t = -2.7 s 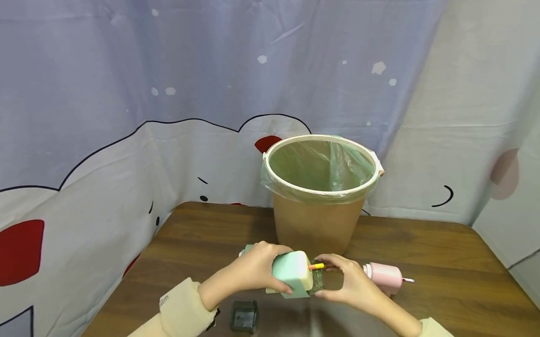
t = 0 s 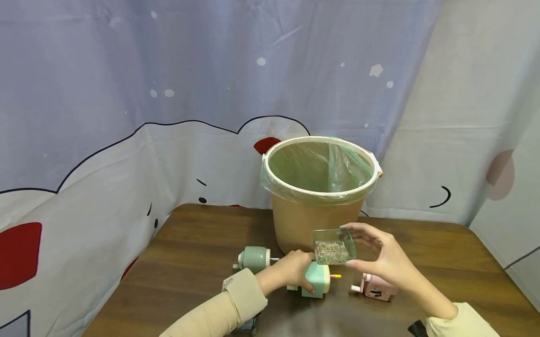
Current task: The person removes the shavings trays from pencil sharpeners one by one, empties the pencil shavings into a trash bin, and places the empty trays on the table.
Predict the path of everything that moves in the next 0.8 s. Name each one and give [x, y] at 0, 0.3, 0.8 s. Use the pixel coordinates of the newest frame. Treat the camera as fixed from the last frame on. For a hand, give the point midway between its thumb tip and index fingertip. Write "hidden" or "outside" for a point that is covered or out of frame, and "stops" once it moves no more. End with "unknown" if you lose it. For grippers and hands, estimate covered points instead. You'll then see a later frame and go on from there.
clear green shavings tray: [334, 246] [332, 233] [329, 178]
right hand: [340, 242] [338, 228] [338, 173]

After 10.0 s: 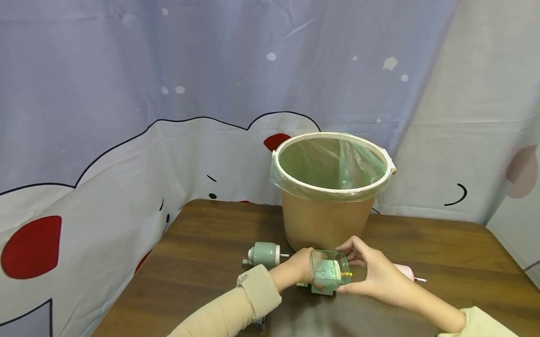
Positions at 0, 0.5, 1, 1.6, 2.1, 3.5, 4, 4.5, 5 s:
mint green pencil sharpener: [325, 276] [326, 270] [326, 274] [327, 274] [326, 274] [325, 287] stops
clear green shavings tray: [330, 268] [319, 303] [318, 313] [317, 315] [319, 316] [320, 320] stops
pink pencil sharpener: [402, 274] [402, 274] [402, 274] [402, 274] [402, 274] [402, 274] [402, 274] [402, 274] [400, 285]
left hand: [321, 273] [319, 275] [320, 275] [320, 275] [320, 275] [330, 275] [365, 267] [388, 275] [395, 278]
right hand: [332, 267] [319, 295] [320, 307] [318, 313] [318, 314] [353, 275] [387, 246] [416, 258] [418, 266]

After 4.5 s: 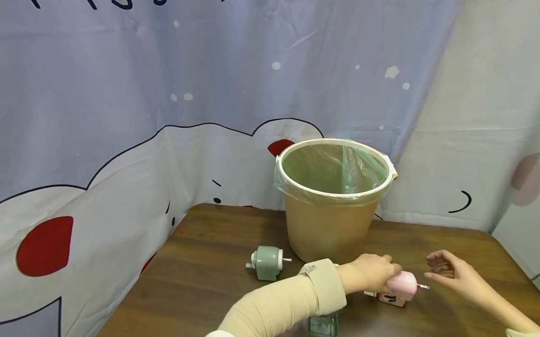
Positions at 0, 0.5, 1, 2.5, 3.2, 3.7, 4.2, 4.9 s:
pink pencil sharpener: [398, 286] [401, 288] [399, 283] [325, 258] [311, 269] [310, 268] [312, 268] [315, 267]
left hand: [391, 280] [398, 284] [385, 279] [322, 257] [310, 267] [315, 268] stops
right hand: [419, 264] [421, 272] [422, 267] [349, 258] [325, 272] [324, 274] [327, 273] [329, 274]

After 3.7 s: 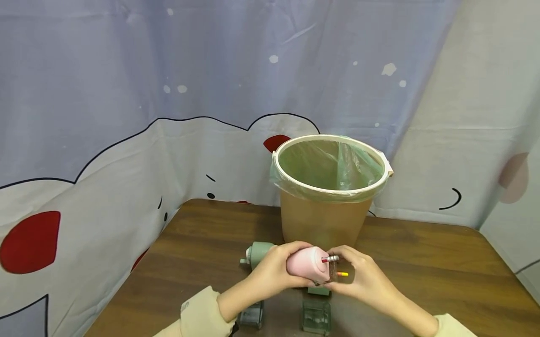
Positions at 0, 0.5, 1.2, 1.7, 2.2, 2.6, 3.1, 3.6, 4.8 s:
right hand: [320, 270] [323, 269] [325, 270] [324, 271] [323, 273] [326, 273] [329, 273] stops

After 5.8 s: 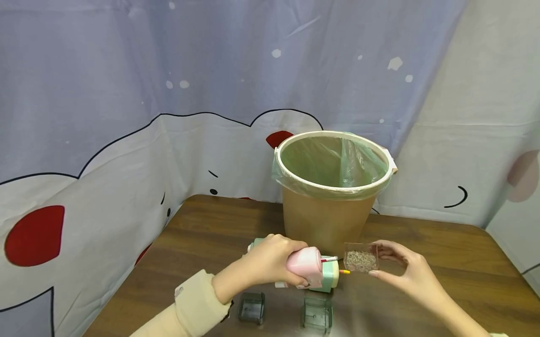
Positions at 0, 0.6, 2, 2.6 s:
pink pencil sharpener: [305, 267] [356, 286] [391, 281] [392, 280]
clear pink shavings tray: [361, 258] [390, 224] [393, 202] [366, 168]
left hand: [303, 267] [352, 283] [385, 279] [383, 279]
right hand: [365, 256] [395, 227] [399, 204] [371, 169]

